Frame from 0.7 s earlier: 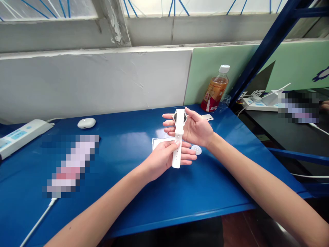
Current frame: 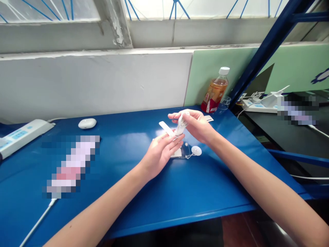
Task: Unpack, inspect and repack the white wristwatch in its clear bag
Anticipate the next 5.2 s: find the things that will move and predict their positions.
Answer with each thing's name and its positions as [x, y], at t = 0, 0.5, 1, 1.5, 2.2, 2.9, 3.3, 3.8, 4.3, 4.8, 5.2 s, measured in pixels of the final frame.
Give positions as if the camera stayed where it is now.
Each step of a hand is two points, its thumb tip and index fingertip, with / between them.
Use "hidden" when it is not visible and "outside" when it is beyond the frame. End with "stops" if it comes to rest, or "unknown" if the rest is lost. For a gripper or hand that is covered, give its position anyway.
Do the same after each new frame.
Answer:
white wristwatch: [179, 128] [179, 131] [181, 135] [181, 136] [175, 133] [186, 137] [190, 141] [186, 142] [186, 144] stops
left hand: [176, 134]/[181, 130] [190, 142]/[192, 147] [192, 145]/[197, 152] [190, 143]/[193, 152] [170, 139]/[174, 138] [178, 160]/[175, 136] [175, 154]/[173, 138] [175, 152]/[175, 139] [176, 153]/[176, 140] stops
right hand: [183, 113]/[176, 119] [176, 121]/[164, 121] [182, 110]/[163, 122] [184, 109]/[163, 121] [194, 127]/[184, 123] [190, 134]/[190, 134] [197, 138]/[196, 138] [188, 140]/[188, 139] [189, 144]/[188, 140] [187, 144]/[184, 140] [192, 143]/[184, 142]

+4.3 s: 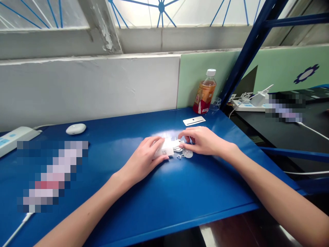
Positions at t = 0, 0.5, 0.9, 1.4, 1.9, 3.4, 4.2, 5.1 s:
right hand: [181, 146]/[180, 142] [178, 145]/[176, 142] [183, 144]/[176, 143] [183, 150]/[170, 129] [186, 139]/[179, 136] [175, 154]/[170, 152] [173, 159]/[171, 154] [180, 143]/[170, 141]

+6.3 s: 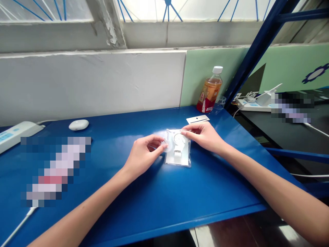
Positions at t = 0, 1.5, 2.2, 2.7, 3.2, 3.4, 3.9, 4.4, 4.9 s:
white wristwatch: [178, 143] [176, 146] [175, 146] [176, 146] [173, 147] [173, 146] stops
clear plastic bag with white card and tag: [178, 148] [177, 151] [176, 150] [176, 150] [174, 151] [174, 150] [169, 143] stops
left hand: [169, 145]/[166, 143] [177, 170]/[172, 136] [175, 168]/[171, 135] [176, 168]/[169, 136] [172, 166]/[166, 137] [170, 164]/[166, 135] [162, 153]/[158, 136] [165, 159]/[161, 137] [166, 157]/[160, 138]
right hand: [181, 133]/[180, 134] [182, 163]/[172, 138] [188, 166]/[177, 133] [186, 165]/[178, 132] [182, 163]/[176, 134] [182, 161]/[176, 135] [186, 143]/[181, 131] [185, 156]/[178, 133] [186, 154]/[179, 133]

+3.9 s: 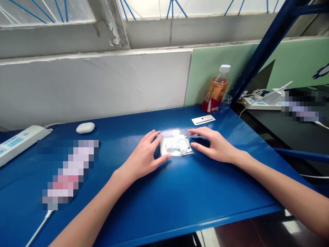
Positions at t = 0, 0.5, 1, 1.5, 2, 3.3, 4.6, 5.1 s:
clear plastic bag with white card and tag: [176, 145] [177, 147] [178, 146] [178, 146] [179, 145] [183, 149] stops
left hand: [170, 155]/[164, 137] [172, 160]/[168, 139] [174, 159]/[166, 139] [173, 159]/[166, 139] [173, 160]/[170, 138] [173, 153]/[174, 137] [176, 162]/[170, 140] [178, 160]/[177, 142]
right hand: [193, 145]/[188, 133] [192, 157]/[184, 135] [193, 156]/[186, 135] [193, 155]/[186, 134] [195, 152]/[186, 134] [194, 142]/[187, 137] [193, 160]/[186, 139] [192, 155]/[188, 144]

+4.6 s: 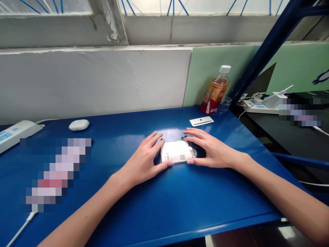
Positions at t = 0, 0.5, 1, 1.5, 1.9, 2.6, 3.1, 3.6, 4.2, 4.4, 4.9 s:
clear plastic bag with white card and tag: [177, 152] [178, 152] [177, 151] [178, 150] [179, 150] [178, 149] [173, 150] [175, 150] [171, 148] [171, 147] [174, 150]
left hand: [172, 164]/[166, 141] [174, 162]/[173, 144] [173, 163]/[174, 145] [174, 159]/[175, 142] unknown
right hand: [189, 163]/[183, 141] [189, 158]/[185, 145] [192, 148]/[187, 139] [188, 150]/[179, 143] [195, 152]/[179, 143] [192, 145]/[188, 141] [190, 152]/[182, 147] [188, 154]/[183, 149] [197, 148]/[191, 143] [193, 151]/[185, 142] [190, 155]/[184, 146]

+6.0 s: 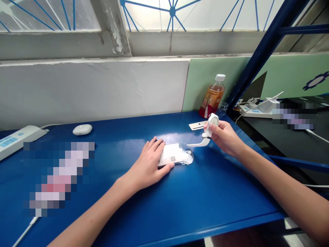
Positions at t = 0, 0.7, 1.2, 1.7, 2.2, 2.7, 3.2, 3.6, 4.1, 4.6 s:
white wristwatch: [211, 127] [180, 129] [173, 133] [177, 136] stops
clear plastic bag with white card and tag: [174, 154] [159, 151] stops
left hand: [173, 164]/[168, 144] [188, 141]/[192, 149] [179, 144]/[192, 154] [185, 146]/[197, 156] [181, 145]/[194, 153] [182, 146]/[196, 158] [181, 146]/[192, 156] [180, 147]/[191, 156] stops
right hand: [208, 124]/[205, 130] [174, 110]/[165, 113] [174, 115]/[160, 122] [170, 123]/[158, 126] [177, 111]/[157, 125] [176, 113]/[158, 123] [181, 108]/[157, 126] [182, 108]/[157, 126] [179, 111]/[158, 129] [176, 119]/[157, 126]

